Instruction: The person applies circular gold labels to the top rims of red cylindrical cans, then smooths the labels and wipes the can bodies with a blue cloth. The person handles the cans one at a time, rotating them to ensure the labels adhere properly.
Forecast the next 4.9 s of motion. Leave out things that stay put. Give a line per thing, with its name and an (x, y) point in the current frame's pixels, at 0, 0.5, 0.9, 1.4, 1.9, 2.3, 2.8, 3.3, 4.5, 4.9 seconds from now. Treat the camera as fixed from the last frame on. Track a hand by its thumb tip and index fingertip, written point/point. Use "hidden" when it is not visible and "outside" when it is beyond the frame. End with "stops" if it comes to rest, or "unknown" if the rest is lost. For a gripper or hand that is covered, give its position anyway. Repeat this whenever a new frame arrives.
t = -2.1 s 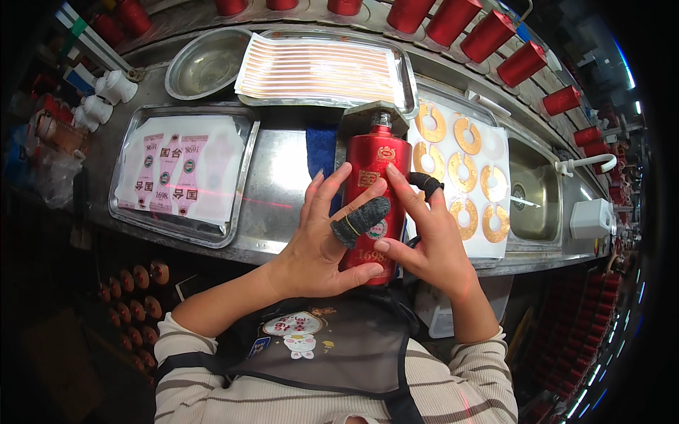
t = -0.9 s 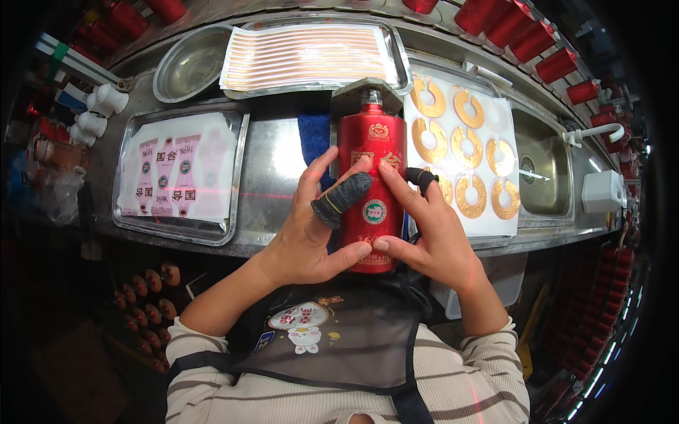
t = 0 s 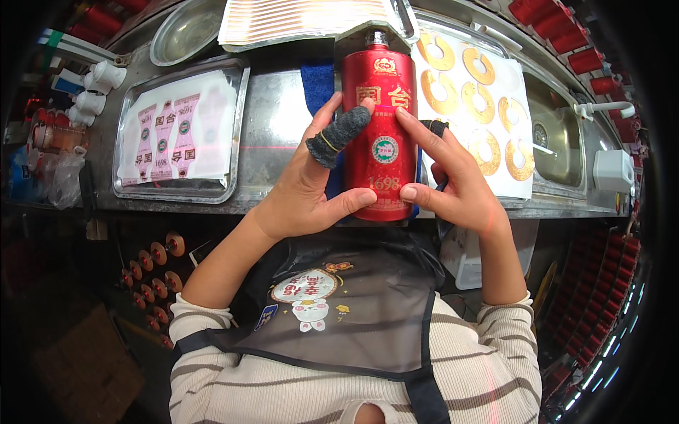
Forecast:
dark blue squeegee: (434, 131) (435, 115) (439, 115) (443, 118) (437, 113) (436, 113) (431, 115) (433, 116) (437, 116) (437, 130)
left hand: (374, 200)/(371, 114) (375, 196)/(366, 111) (376, 196)/(367, 108) (376, 195)/(364, 104) (380, 192)/(370, 104) (381, 191)/(365, 100) (380, 189)/(368, 97) (381, 191)/(373, 102) (377, 192)/(366, 98) (373, 199)/(367, 108)
right hand: (403, 197)/(400, 117) (397, 180)/(397, 96) (396, 187)/(402, 94) (397, 184)/(407, 94) (393, 174)/(402, 86) (392, 172)/(403, 83) (391, 169)/(394, 87) (391, 176)/(396, 90) (394, 176)/(401, 85) (399, 204)/(405, 108)

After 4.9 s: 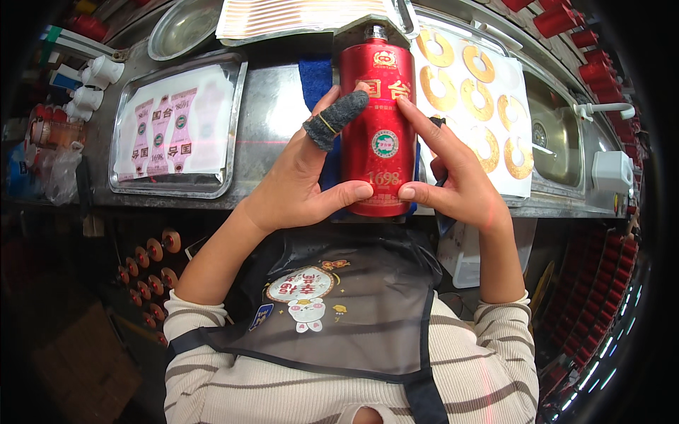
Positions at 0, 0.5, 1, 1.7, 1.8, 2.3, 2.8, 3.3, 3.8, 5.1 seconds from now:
dark blue squeegee: (436, 124) (434, 125) (433, 118) (430, 109) (428, 109) (425, 109) (436, 128) (416, 34) (412, 64) (439, 154)
left hand: (370, 194)/(363, 100) (370, 196)/(361, 99) (373, 195)/(374, 103) (369, 198)/(370, 105) (366, 197)/(363, 103) (353, 194)/(331, 92) (368, 205)/(323, 110) (389, 211)/(334, 103) (390, 209)/(340, 99) (363, 225)/(349, 188)
right hand: (397, 199)/(403, 102) (399, 201)/(405, 99) (392, 190)/(399, 95) (386, 180)/(394, 82) (380, 180)/(388, 83) (374, 161)/(388, 75) (424, 139)/(437, 95) (400, 53)/(401, 23) (406, 61)/(409, 34) (429, 143)/(449, 134)

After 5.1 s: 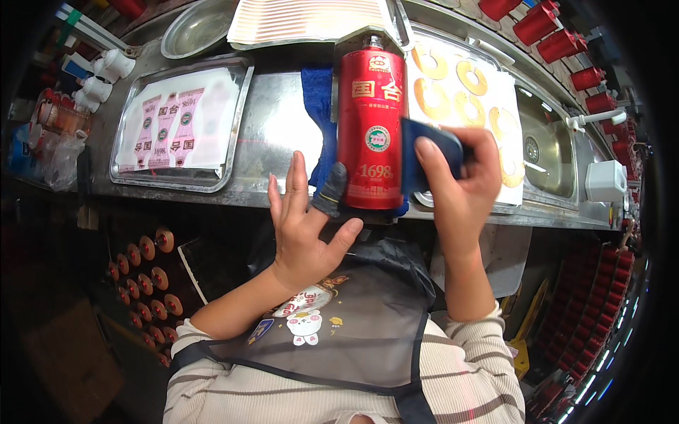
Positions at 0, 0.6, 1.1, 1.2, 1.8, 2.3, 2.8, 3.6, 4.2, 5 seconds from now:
dark blue squeegee: (430, 153) (440, 110) (420, 56) (413, 99) (436, 85) (411, 212) (431, 202) (333, 217) (418, 100) (461, 162)
left hand: (356, 225)/(344, 189) (356, 119)/(347, 129) (326, 137)/(330, 136) (351, 134)/(348, 129) (389, 198)/(377, 172) (353, 199)/(342, 178) (374, 211)/(369, 172) (342, 226)/(302, 164) (346, 116)/(342, 122) (243, 13)/(229, 10)
right hand: (420, 142)/(439, 135) (433, 93)/(442, 93) (397, 54)/(408, 41) (405, 78)/(420, 69) (426, 84)/(434, 74) (398, 213)/(409, 195) (427, 185)/(436, 185) (346, 238)/(325, 222) (416, 87)/(427, 85) (461, 120)/(452, 138)

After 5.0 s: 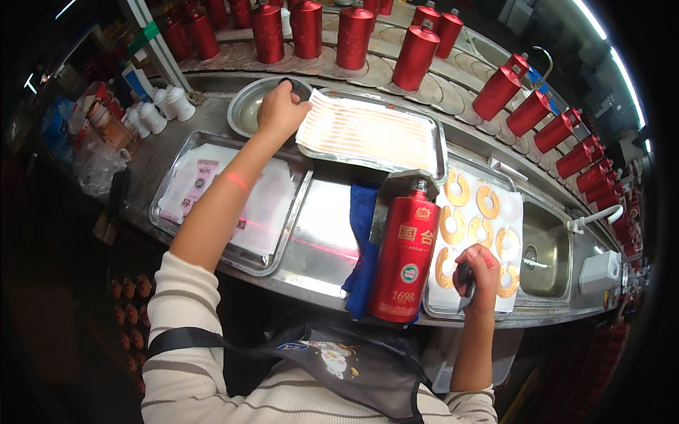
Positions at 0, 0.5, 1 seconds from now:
dark blue squeegee: (465, 284) (458, 280) (469, 271)
left hand: (307, 107)/(294, 98) (309, 102)/(300, 89) (331, 82)/(334, 74)
right hand: (471, 251)/(461, 264) (461, 253)/(453, 263) (469, 227)/(466, 224)

